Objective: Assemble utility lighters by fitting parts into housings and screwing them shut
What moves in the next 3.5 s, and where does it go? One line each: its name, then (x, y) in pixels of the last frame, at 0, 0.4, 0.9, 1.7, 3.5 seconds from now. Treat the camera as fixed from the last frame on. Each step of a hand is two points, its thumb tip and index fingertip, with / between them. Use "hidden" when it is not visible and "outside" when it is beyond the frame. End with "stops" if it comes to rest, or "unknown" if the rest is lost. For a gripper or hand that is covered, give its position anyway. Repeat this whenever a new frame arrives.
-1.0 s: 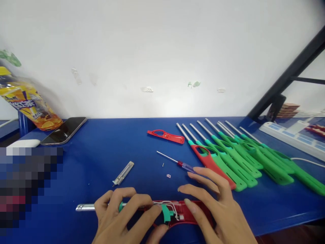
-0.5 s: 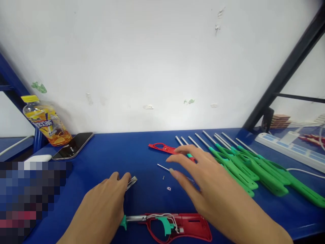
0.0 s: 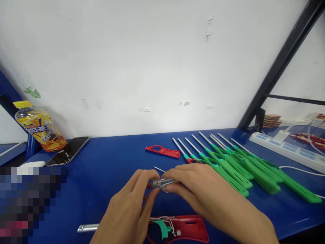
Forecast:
clear lighter fuel tank: (164, 183) (181, 162) (177, 163) (166, 182) (167, 183)
left hand: (150, 186)/(157, 179) (143, 207)/(165, 188) (137, 202)/(151, 198) (148, 174)/(146, 183) (156, 173)/(155, 184)
right hand: (165, 183)/(167, 186) (179, 162)/(177, 163) (176, 165)/(173, 165) (164, 187)/(162, 190) (161, 186)/(167, 191)

